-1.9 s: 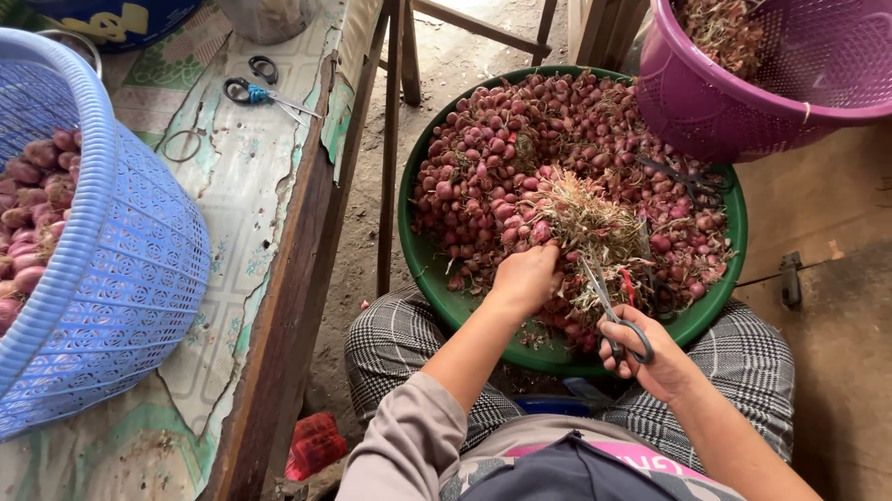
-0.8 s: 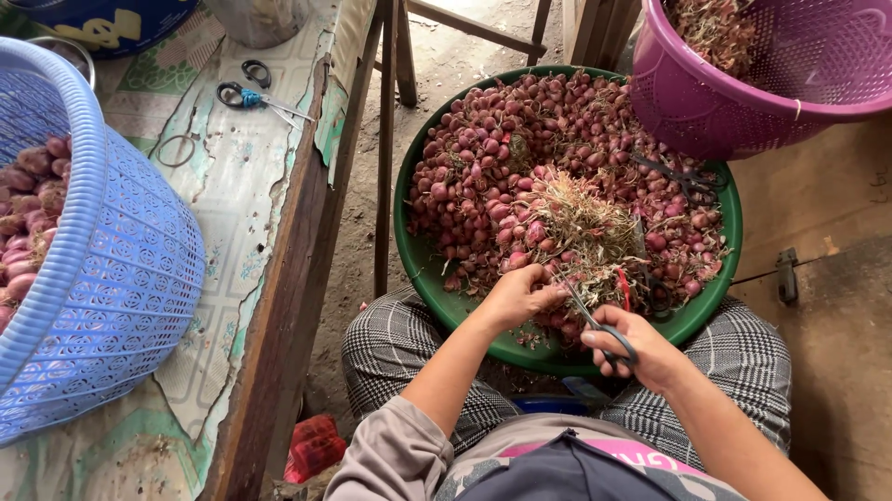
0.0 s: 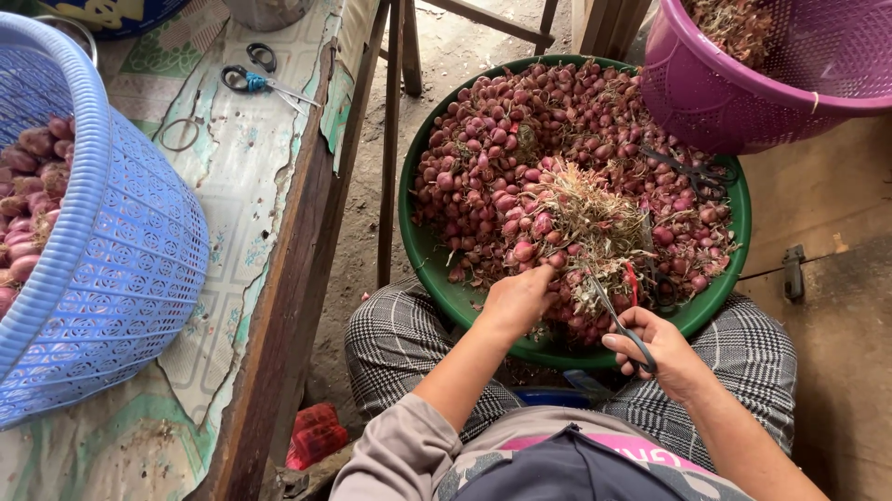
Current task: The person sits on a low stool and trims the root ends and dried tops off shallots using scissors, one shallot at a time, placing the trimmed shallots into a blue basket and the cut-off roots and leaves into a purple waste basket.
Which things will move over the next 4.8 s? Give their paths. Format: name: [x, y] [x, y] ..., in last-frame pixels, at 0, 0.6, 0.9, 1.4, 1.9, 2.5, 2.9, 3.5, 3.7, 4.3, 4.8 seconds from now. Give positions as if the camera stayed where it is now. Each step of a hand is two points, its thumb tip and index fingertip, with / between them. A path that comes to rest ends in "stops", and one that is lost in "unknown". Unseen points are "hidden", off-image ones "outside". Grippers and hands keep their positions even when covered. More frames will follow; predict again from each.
dark-handled scissors: [617, 320] [586, 310] [608, 313] [582, 293] [566, 268] [565, 267] [563, 267] [567, 274] [586, 277] [570, 279] [573, 264]
small handful of shallots: [539, 282] [535, 282] [509, 284] [526, 248] [526, 250] [529, 253] [528, 253] [520, 256] [506, 253] [520, 259] [525, 260]
left hand: [555, 294]/[549, 275] [558, 286]/[554, 286] [523, 257]/[522, 266] [540, 249]/[528, 251] [537, 248]/[535, 251] [538, 254]/[531, 255] [539, 254]/[533, 254] [527, 250]/[527, 253] [526, 252]/[522, 252] [540, 264]/[535, 261] [538, 264]/[543, 259]
right hand: [609, 337]/[616, 333] [579, 325]/[586, 322] [595, 324]/[600, 321] [573, 303]/[579, 307] [554, 276]/[564, 281] [551, 275]/[563, 280] [551, 275]/[561, 279] [554, 284]/[564, 283] [572, 288]/[578, 288] [562, 297]/[578, 298] [556, 281]/[558, 255]

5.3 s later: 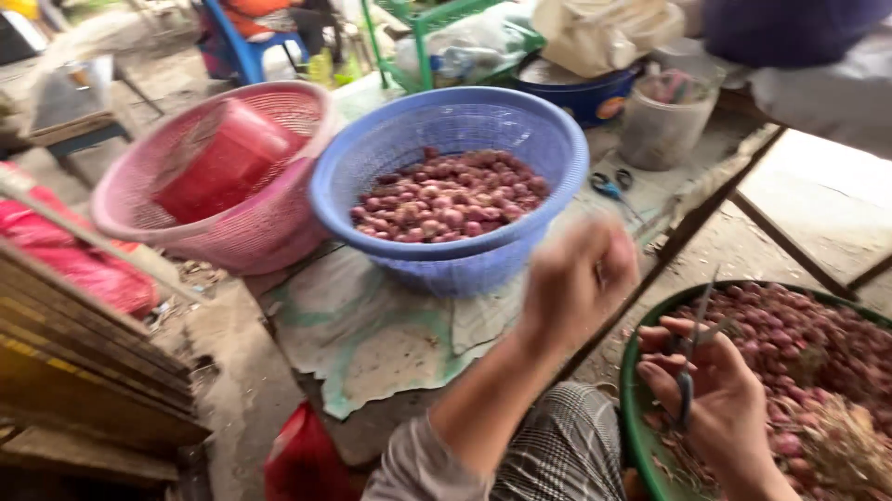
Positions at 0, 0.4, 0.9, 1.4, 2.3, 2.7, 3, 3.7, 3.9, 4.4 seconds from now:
dark-handled scissors: [689, 365] outside outside outside outside outside outside outside outside outside
bunch of shallots with dried tops: [836, 445] [836, 445] [826, 500] [808, 500] [808, 486] [821, 499] outside [813, 490] stops
left hand: [618, 245]/[609, 241] [680, 354]/[686, 324] [749, 462]/[792, 471] outside [729, 486]/[755, 485] [749, 465]/[783, 454] [741, 465]/[762, 453] outside outside outside
right hand: [653, 371]/[669, 326] outside outside outside outside outside outside outside outside outside

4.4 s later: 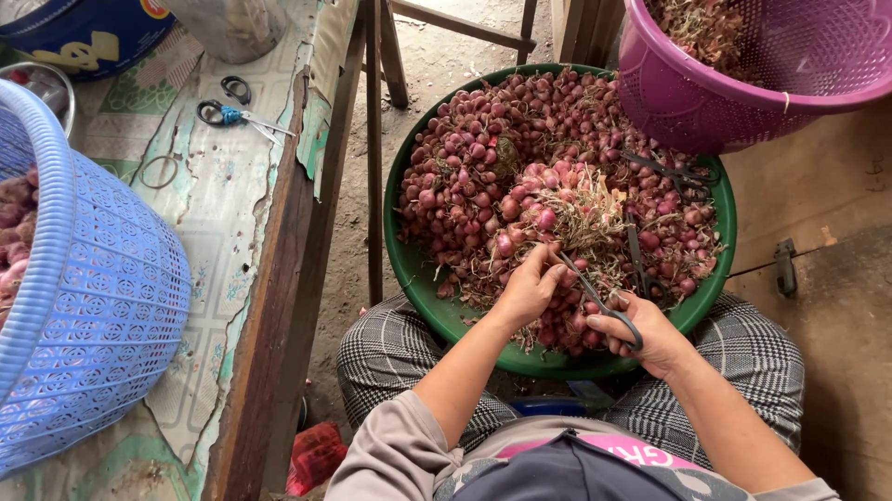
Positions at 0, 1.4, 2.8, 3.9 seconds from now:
dark-handled scissors: [601, 305] [605, 312] [634, 289] [628, 283]
red shallot: [553, 270] [568, 285] [566, 264] [552, 262]
left hand: [560, 266]/[558, 260] [578, 281]/[571, 278] [574, 260]/[560, 259] [556, 258]/[555, 256]
right hand: [592, 318]/[592, 309] [597, 324]/[599, 319] [620, 300]/[633, 296] [610, 298]/[616, 285]

